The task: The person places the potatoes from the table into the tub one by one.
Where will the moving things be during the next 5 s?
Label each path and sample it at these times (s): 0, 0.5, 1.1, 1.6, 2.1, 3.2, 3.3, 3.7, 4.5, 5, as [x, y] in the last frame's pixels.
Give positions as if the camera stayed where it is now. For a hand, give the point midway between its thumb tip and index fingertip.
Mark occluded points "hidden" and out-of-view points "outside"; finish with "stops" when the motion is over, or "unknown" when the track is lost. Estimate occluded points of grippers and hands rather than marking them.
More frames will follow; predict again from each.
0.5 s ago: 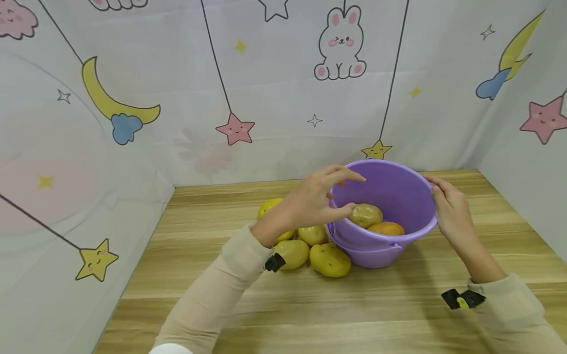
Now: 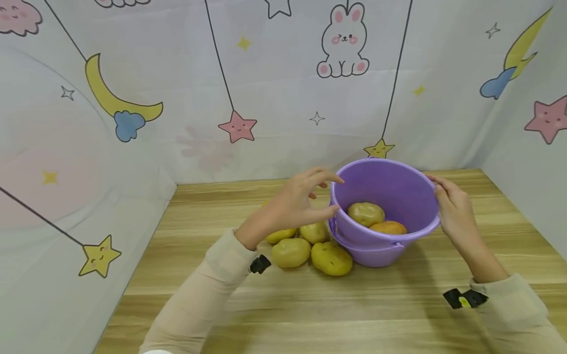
left hand: [334, 196] [324, 200] [309, 212] [300, 225] [300, 241] [297, 252] [297, 252] [297, 255] [298, 258] [294, 252]

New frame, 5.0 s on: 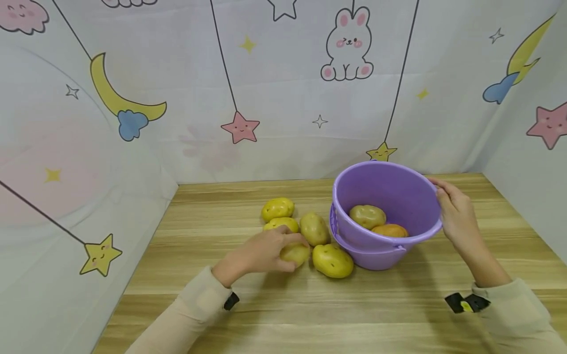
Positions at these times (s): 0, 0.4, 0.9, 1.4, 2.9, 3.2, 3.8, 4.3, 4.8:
smooth tan potato: [293, 255] [293, 248] [294, 233] [297, 220] [339, 189] [347, 187] [363, 192] [370, 230] [370, 230]
left hand: [296, 254] [297, 248] [298, 236] [301, 221] [342, 193] [350, 193] [367, 198] [364, 198] [352, 197]

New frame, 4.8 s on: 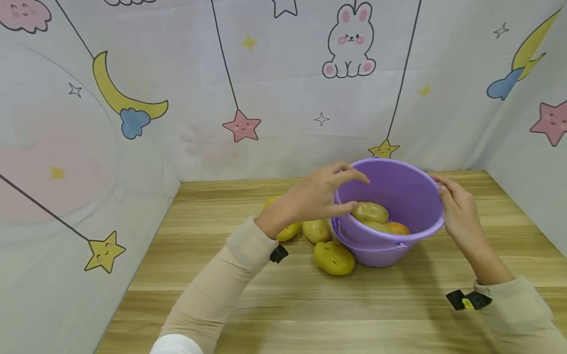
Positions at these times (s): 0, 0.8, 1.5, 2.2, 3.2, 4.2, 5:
left hand: [355, 194] [320, 197] [302, 209] [291, 222] [287, 227] stops

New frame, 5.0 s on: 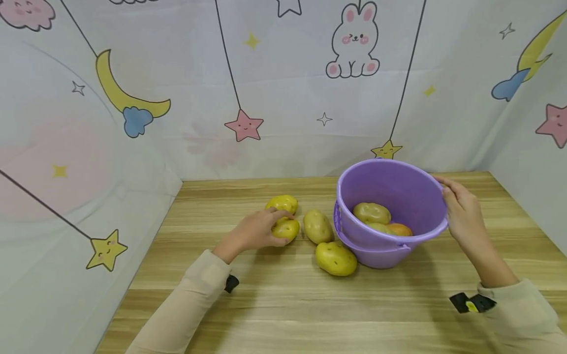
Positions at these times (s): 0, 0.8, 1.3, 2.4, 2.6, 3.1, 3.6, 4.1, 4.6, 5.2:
oval yellow potato: [284, 230] [287, 219] [297, 209] [310, 193] [316, 189] [334, 184] [350, 184] [365, 187] [372, 192] [364, 208]
left hand: [286, 229] [289, 218] [298, 210] [312, 194] [318, 190] [336, 186] [351, 187] [364, 188] [372, 194] [363, 193]

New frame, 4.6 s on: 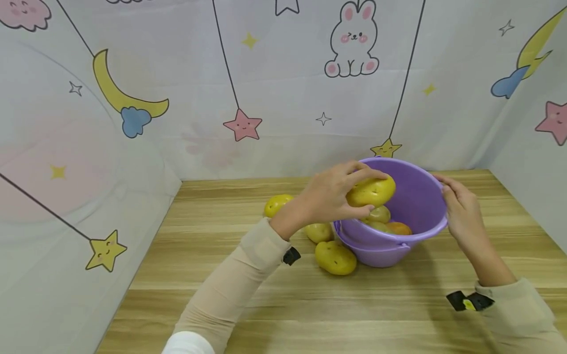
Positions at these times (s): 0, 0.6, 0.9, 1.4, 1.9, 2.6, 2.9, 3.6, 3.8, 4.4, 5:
oval yellow potato: [371, 191] [364, 208] stops
left hand: [372, 193] [363, 192] [353, 188] [333, 183] [315, 183] [295, 190] [291, 194] [289, 205] stops

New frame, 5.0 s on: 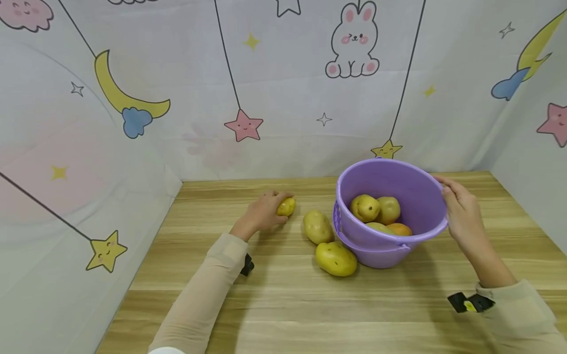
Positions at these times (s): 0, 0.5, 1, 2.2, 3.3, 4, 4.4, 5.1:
bumpy bright yellow potato: [283, 206] [288, 204] [297, 200] [326, 182] [361, 184] [378, 192] [375, 211] [361, 212]
left hand: [286, 206] [290, 204] [299, 200] [330, 185] [364, 187] [381, 194] [375, 189] [358, 185]

